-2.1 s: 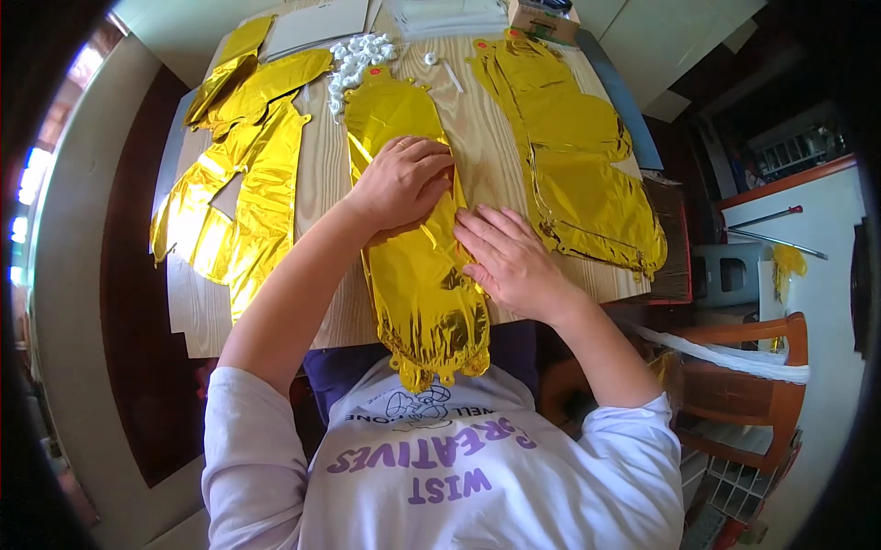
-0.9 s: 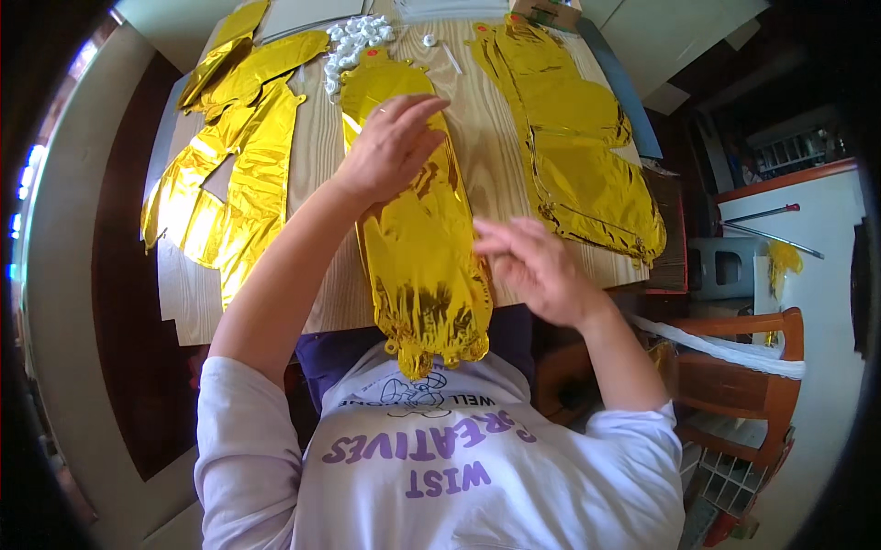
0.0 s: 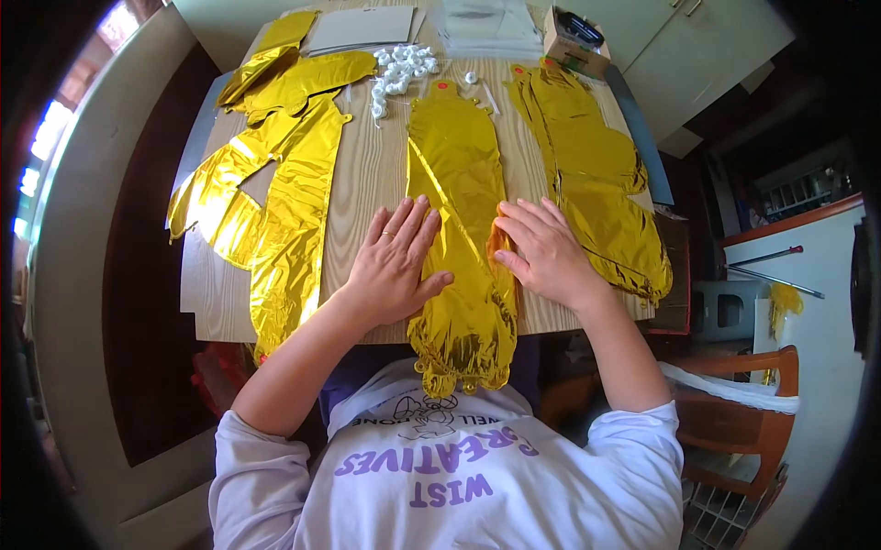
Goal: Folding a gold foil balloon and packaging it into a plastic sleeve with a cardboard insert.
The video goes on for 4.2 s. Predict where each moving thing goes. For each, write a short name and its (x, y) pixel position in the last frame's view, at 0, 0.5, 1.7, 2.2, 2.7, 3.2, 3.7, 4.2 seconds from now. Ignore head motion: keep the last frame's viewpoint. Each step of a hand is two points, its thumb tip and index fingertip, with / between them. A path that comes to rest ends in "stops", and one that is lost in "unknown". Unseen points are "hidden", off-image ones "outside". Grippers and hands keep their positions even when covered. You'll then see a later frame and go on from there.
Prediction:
gold foil letter balloon stack: (458, 227) (466, 224) (489, 216) (489, 216) (489, 216) (489, 216) (467, 309) (474, 318)
cardboard insert printed FALL: (361, 27) (361, 27) (347, 21) outside (450, 225) (466, 244) (472, 252) (468, 254)
right hand: (502, 255)/(501, 221) (499, 254)/(498, 219) (369, 42)/(371, 47) (437, 2)/(442, 4) (500, 304)/(480, 302) (508, 354)/(502, 339) (539, 333)/(531, 301) (534, 331)/(532, 303)

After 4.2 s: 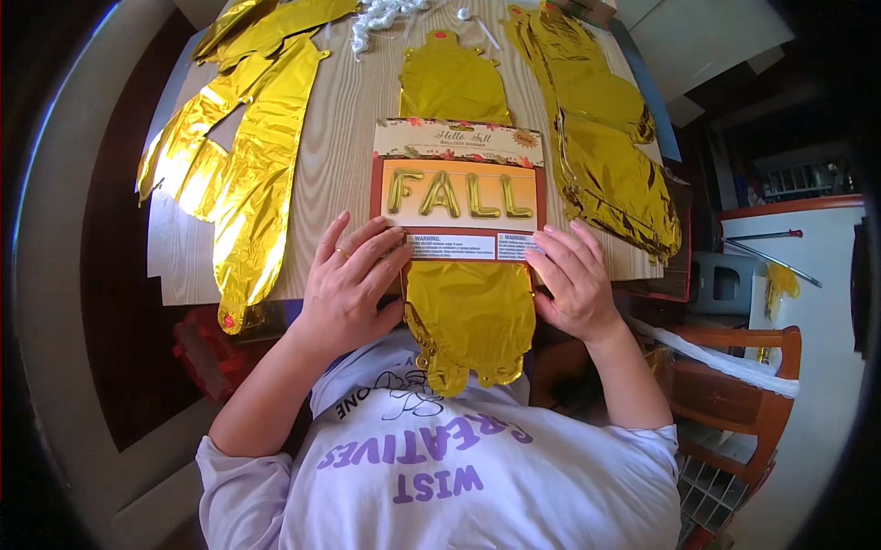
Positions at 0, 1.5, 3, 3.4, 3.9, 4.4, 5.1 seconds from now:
gold foil letter balloon stack: (465, 272) (448, 243) (436, 222) (427, 218) (439, 215) stops
cardboard insert printed FALL: (458, 191) (444, 214) (433, 266) (418, 262) (428, 269) (425, 263) (423, 263)
left hand: (385, 295)/(409, 247) (405, 321)/(428, 287) (394, 334)/(417, 310) (385, 359)/(410, 317) (409, 332)/(432, 289) (418, 352)/(438, 314) (413, 324)/(424, 306)
right hand: (534, 286)/(532, 253) (478, 326)/(499, 279) (538, 299)/(539, 267) (518, 293)/(525, 279) (509, 317)/(500, 307) (507, 314)/(500, 303) (500, 321)/(487, 311)

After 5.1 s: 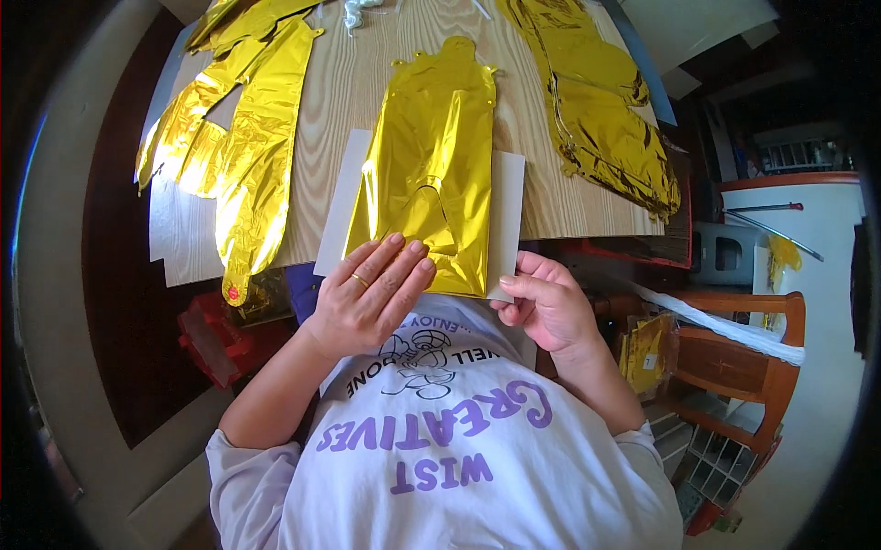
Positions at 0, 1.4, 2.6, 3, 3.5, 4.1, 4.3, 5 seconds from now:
gold foil letter balloon stack: (434, 179) (447, 146) (451, 138) (450, 135) (454, 110) (454, 110) (454, 110) (444, 144)
cardboard insert printed FALL: (424, 214) (449, 172) (457, 167) (457, 168) (457, 168) (457, 168) (457, 168) (508, 132)
left hand: (416, 281)/(427, 259) (392, 250)/(402, 232) (393, 261)/(415, 225) (395, 170)/(404, 150) (492, 217)/(522, 169) (481, 219)/(479, 134) (487, 255)/(471, 163) (445, 247)/(463, 204)
right hand: (504, 274)/(491, 265) (507, 242)/(503, 224) (457, 290)/(436, 242) (461, 285)/(424, 244) (454, 289)/(424, 248) (447, 289)/(430, 248) (496, 264)/(470, 232) (556, 77)/(562, 77)

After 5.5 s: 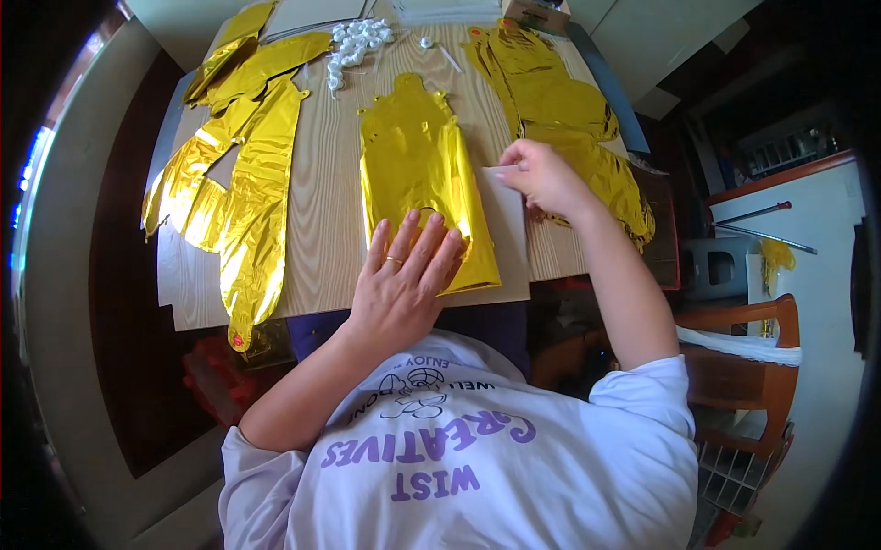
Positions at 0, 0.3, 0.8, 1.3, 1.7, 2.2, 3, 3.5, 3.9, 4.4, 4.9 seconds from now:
gold foil letter balloon stack: (420, 190) (430, 190) (430, 190) (430, 190) (430, 190) (430, 190) (430, 190) (439, 259) (398, 311) (420, 333) (430, 403)
cardboard insert printed FALL: (468, 236) (438, 241) (438, 241) (438, 241) (438, 241) (438, 241) (438, 241) (439, 300) (423, 353) (432, 374) (437, 397)
left hand: (439, 287)/(452, 233) (427, 295)/(420, 222) (420, 292)/(398, 224) (398, 298)/(381, 215) (423, 290)/(443, 254) (464, 217)/(493, 180) (424, 276)/(426, 214) (393, 324)/(378, 272) (370, 328)/(358, 307) (382, 350)/(337, 271) (377, 379)/(370, 354)
right hand: (503, 173)/(506, 164) (473, 248)/(480, 194) (455, 310)/(462, 241) (445, 344)/(443, 292) (408, 354)/(397, 307) (407, 347)/(389, 301) (443, 335)/(434, 292) (495, 324)/(489, 300) (486, 370)/(477, 346) (486, 320)/(506, 255) (512, 363)/(508, 344)

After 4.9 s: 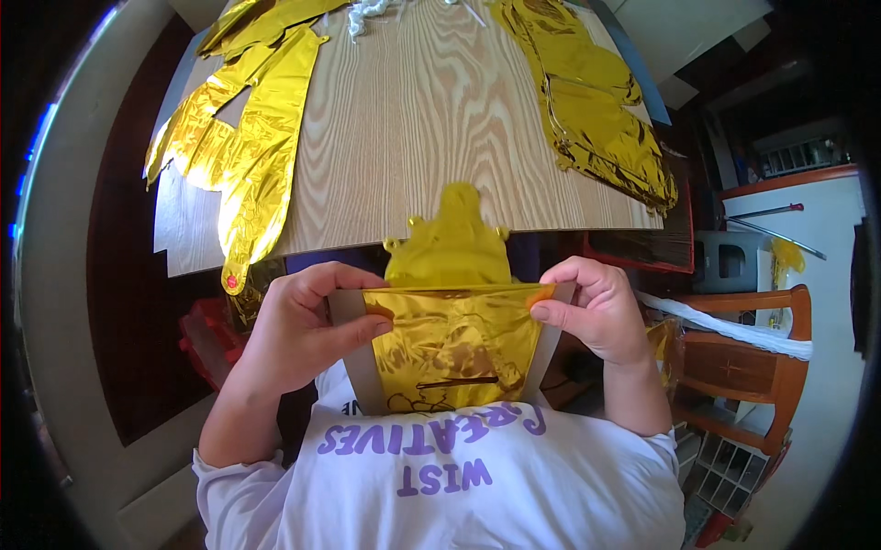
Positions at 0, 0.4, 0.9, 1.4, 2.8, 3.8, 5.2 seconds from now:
gold foil letter balloon stack: (454, 330) (451, 379) (455, 180) (464, 161) (489, 153) (462, 151) (419, 124)
cardboard insert printed FALL: (452, 346) (448, 340) (456, 198) (454, 191) (458, 186) (467, 101) (436, 147)
left hand: (384, 321)/(379, 292) (378, 297)/(362, 284) (377, 154)/(360, 147) (467, 193)/(446, 123) (482, 181)/(460, 115) (460, 192)/(450, 123) (409, 220)/(415, 193)
right hand: (538, 312)/(535, 289) (537, 282)/(542, 280) (497, 143)/(510, 147) (495, 131)/(506, 132) (539, 248)/(542, 261) (531, 152)/(534, 156) (474, 132)/(451, 105)

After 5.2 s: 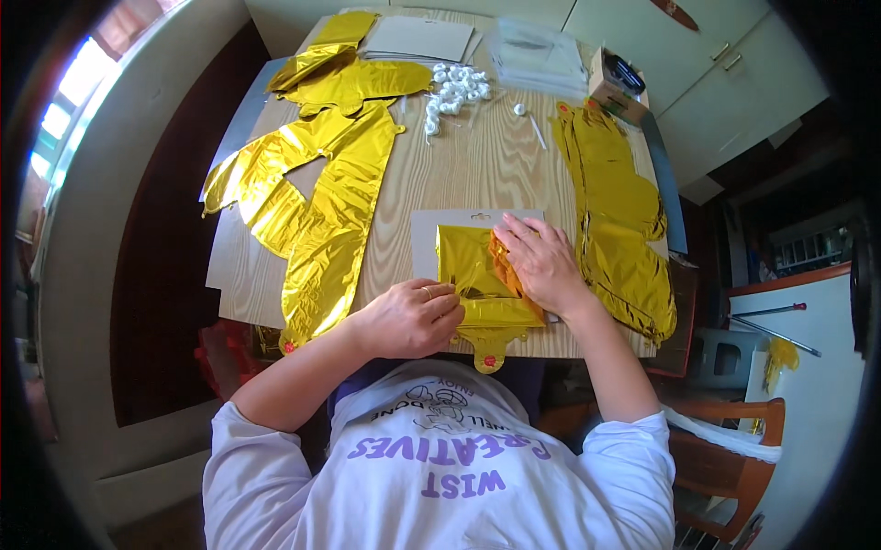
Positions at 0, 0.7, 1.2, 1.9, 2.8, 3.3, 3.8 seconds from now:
gold foil letter balloon stack: (482, 282) (487, 273) (487, 272) (496, 265) (508, 268) (509, 279) (503, 279)
small white ribbon roll: (431, 128) (431, 128) (490, 209) hidden hidden hidden hidden
left hand: (450, 331)/(459, 312) (453, 317)/(469, 288) (453, 316)/(469, 283) (442, 266)/(460, 254) (461, 254)/(471, 239) (447, 301)/(473, 281) (454, 321)/(460, 222)
right hand: (515, 257)/(501, 229) (453, 147)/(462, 150) (501, 214)/(507, 214) (506, 333)/(514, 281) (514, 282)/(522, 275) (553, 312)/(561, 302) (516, 277)/(533, 235)

